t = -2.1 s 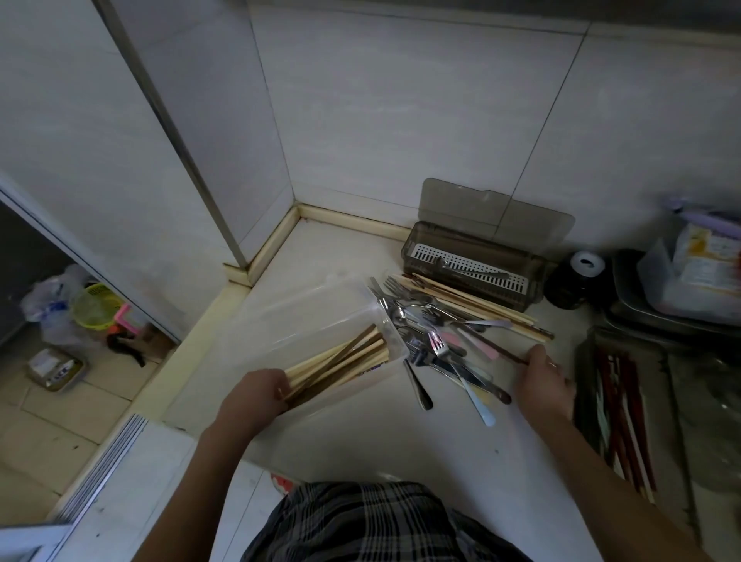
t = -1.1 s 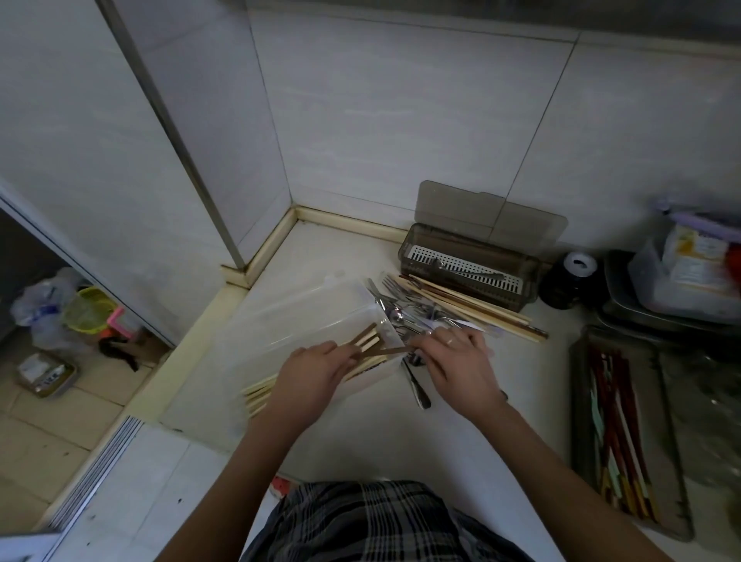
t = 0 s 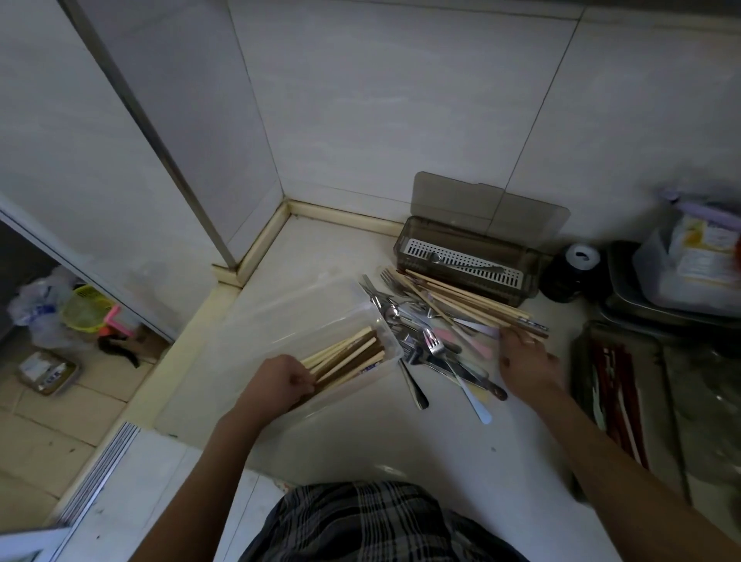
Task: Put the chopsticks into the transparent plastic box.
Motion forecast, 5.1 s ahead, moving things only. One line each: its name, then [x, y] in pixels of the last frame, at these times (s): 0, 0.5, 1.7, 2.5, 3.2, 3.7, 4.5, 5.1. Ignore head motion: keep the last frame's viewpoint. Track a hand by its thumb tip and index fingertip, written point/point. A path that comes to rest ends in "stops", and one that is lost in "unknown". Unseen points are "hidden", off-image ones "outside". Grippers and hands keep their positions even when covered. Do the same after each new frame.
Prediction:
pale bamboo chopstick: hidden hidden [442, 307] [414, 358] [334, 355] hidden hidden hidden
pale bamboo chopstick: hidden hidden [451, 296] [414, 287] [428, 324] [383, 352] [338, 374] hidden
left hand: [312, 388]/[314, 387] [304, 403]/[304, 399] [337, 350]/[333, 350] [376, 368]/[366, 369] [307, 358]/[302, 368] [324, 376]/[335, 361] [296, 393]/[294, 393] [296, 388]/[293, 394]
right hand: [508, 354]/[502, 332] [509, 348]/[508, 331] [509, 350]/[504, 345] [455, 338]/[455, 345] [475, 348]/[462, 336] [443, 345]/[435, 341] [474, 358]/[478, 343] [474, 355]/[482, 351]

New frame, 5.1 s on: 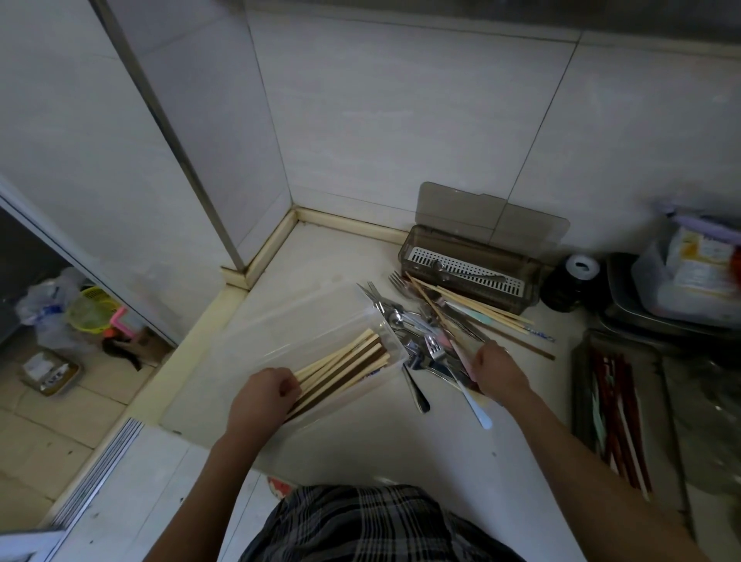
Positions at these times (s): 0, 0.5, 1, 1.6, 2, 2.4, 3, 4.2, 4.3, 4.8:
thin tan chopstick: [441, 317] [401, 341] [319, 374] hidden hidden hidden hidden hidden hidden hidden
brown wooden chopstick: [501, 333] [501, 333] [483, 324] [481, 340] [498, 336] [502, 319] [391, 338] [328, 352] [332, 352] hidden
light bamboo chopstick: hidden hidden hidden hidden hidden hidden hidden [465, 314] [464, 312] [440, 309]
left hand: [300, 388]/[297, 394] [337, 345]/[341, 326] [314, 367]/[322, 359] [312, 376]/[320, 362] [311, 383]/[322, 371] [317, 372]/[329, 350] [325, 356]/[333, 354] [264, 386]/[277, 376] [275, 381]/[290, 369] [285, 393]/[297, 391]
right hand: [476, 361]/[483, 357] [461, 342]/[441, 339] [504, 341]/[502, 319] [518, 367]/[517, 360] [541, 365]/[540, 354] [550, 359]/[549, 347] [456, 333]/[444, 320] [496, 357]/[514, 325] [496, 352]/[507, 326] [489, 344]/[481, 331]

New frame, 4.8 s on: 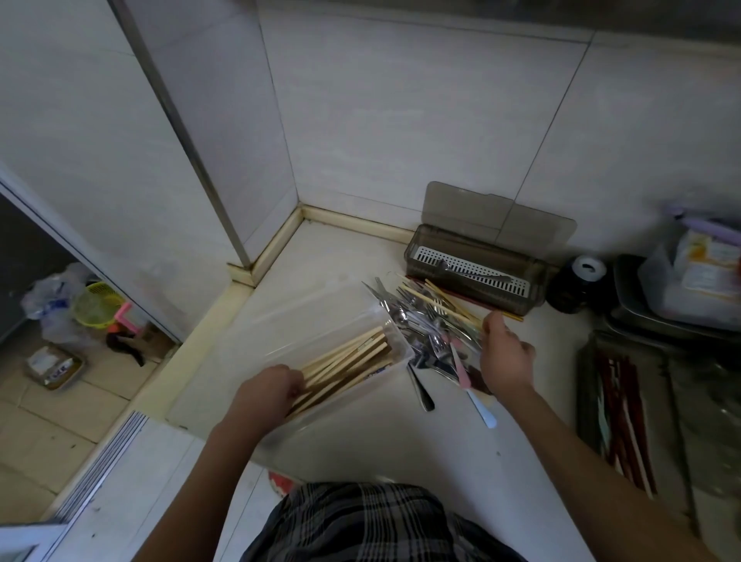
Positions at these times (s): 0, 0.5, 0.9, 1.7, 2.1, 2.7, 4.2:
light bamboo chopstick: [446, 308] [386, 318] [344, 356] hidden hidden hidden hidden
dark red chopstick: [469, 301] [469, 301] [469, 301] [469, 301] [465, 301] [521, 322] [647, 396]
left hand: [291, 389]/[302, 389] [339, 341]/[349, 319] [322, 360]/[334, 349] [300, 381]/[309, 376] [306, 366]/[315, 364] [442, 326]/[458, 302] [406, 343]/[407, 324]
right hand: [494, 344]/[486, 331] [435, 326]/[422, 317] [480, 322]/[471, 297] [513, 340]/[509, 324] [504, 328]/[504, 325] [557, 364]/[541, 339] [610, 420]/[604, 390]

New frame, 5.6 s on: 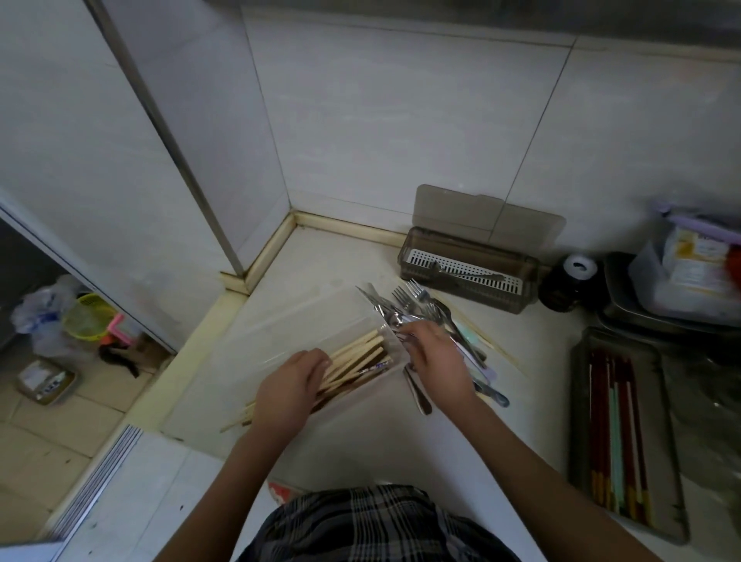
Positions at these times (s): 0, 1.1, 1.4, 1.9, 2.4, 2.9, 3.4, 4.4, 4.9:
pale wooden chopstick: [480, 335] [480, 335] [473, 329] [487, 325] [385, 354] [343, 368] hidden hidden hidden
left hand: [327, 358]/[328, 362] [304, 383]/[329, 371] [308, 381]/[328, 373] [308, 387]/[329, 383] [347, 357]/[352, 339] [318, 378]/[328, 371] [313, 388]/[326, 373] [317, 386]/[330, 384] [317, 388]/[330, 387]
right hand: [409, 340]/[400, 328] [491, 372]/[478, 350] [496, 367]/[499, 343] [515, 373]/[524, 366] [439, 356]/[419, 344] [468, 372]/[463, 347] [497, 352]/[491, 338] [480, 351]/[486, 347] [476, 356]/[484, 355]

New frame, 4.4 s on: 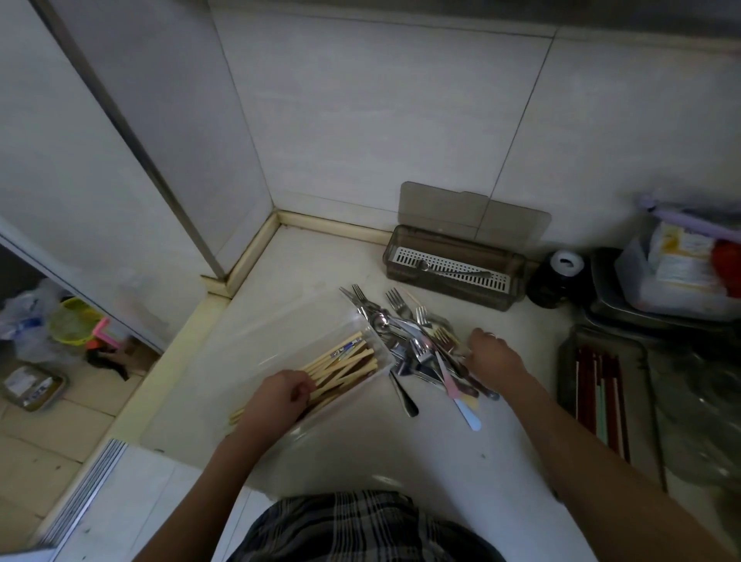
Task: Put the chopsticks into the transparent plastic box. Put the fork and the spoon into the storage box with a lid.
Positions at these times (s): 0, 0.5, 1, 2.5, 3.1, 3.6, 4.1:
clear plastic box: [302, 369] [302, 369] [302, 369] [242, 346] [241, 339] [249, 338] [249, 338]
smoky gray lidded storage box: [454, 268] [454, 268] [454, 268] [454, 268] [454, 272] [451, 306] [453, 301]
cream wooden chopstick: [434, 317] [436, 326] [405, 314] [301, 309] [296, 317] [292, 315] hidden
pile of forks and spoons: [421, 348] [421, 348] [421, 348] [408, 349] [419, 366] stops
left hand: [301, 391]/[314, 389] [301, 394]/[315, 392] [305, 361]/[306, 358] [286, 334]/[283, 307] [298, 327]/[276, 345] [293, 336]/[291, 325] [296, 331]/[289, 341]
right hand: [467, 351]/[473, 345] [463, 355]/[472, 354] [473, 331]/[454, 315] [412, 376]/[422, 354] [468, 307]/[460, 290] [445, 334]/[435, 321] [453, 331]/[447, 323]

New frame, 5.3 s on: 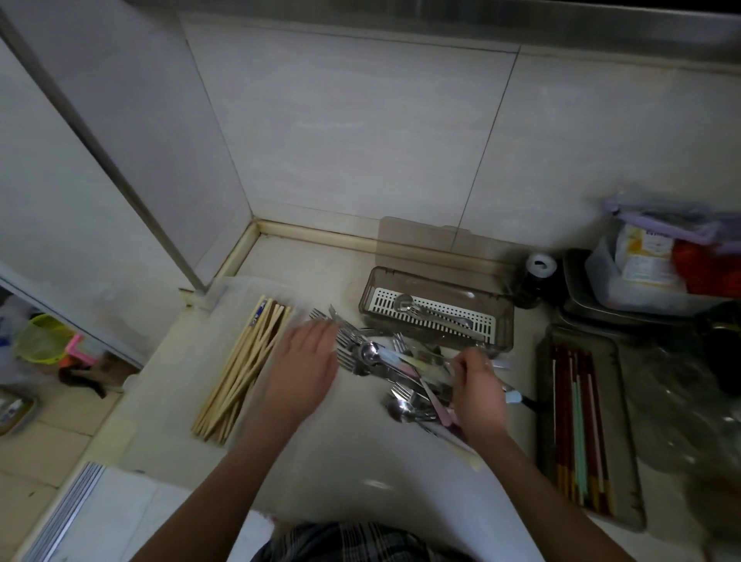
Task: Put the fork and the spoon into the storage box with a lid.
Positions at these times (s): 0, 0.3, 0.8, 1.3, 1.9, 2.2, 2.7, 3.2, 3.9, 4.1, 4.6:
silver metal fork: [426, 357] [438, 349] [441, 293] [432, 317] [429, 319] [429, 319] hidden hidden hidden hidden hidden
pink-handled fork: [430, 394] [430, 394] [430, 394] [439, 396] [444, 386] [458, 382] [436, 307] [444, 316] stops
round steel spoon: [423, 419] [423, 419] [423, 419] [423, 419] [423, 419] [423, 419] [423, 419] [421, 416] [424, 407] [427, 401] [437, 317]
left hand: [334, 351]/[336, 325] [389, 368]/[410, 340] [407, 286]/[409, 287] [386, 305]/[413, 296] [409, 388]/[425, 374] [414, 370]/[418, 367] [407, 308]/[416, 301] [389, 319]/[416, 302] [416, 405]/[425, 402] [412, 382]/[418, 383] [400, 301]/[417, 292]
right hand: [460, 366]/[456, 368] [479, 349]/[470, 354] [472, 379]/[479, 374] [444, 427]/[446, 402] [464, 394]/[459, 404] [489, 395]/[481, 391] [443, 447]/[453, 423] [446, 441]/[456, 433] [450, 424]/[448, 428] [457, 424]/[451, 419] [470, 450]/[464, 438]

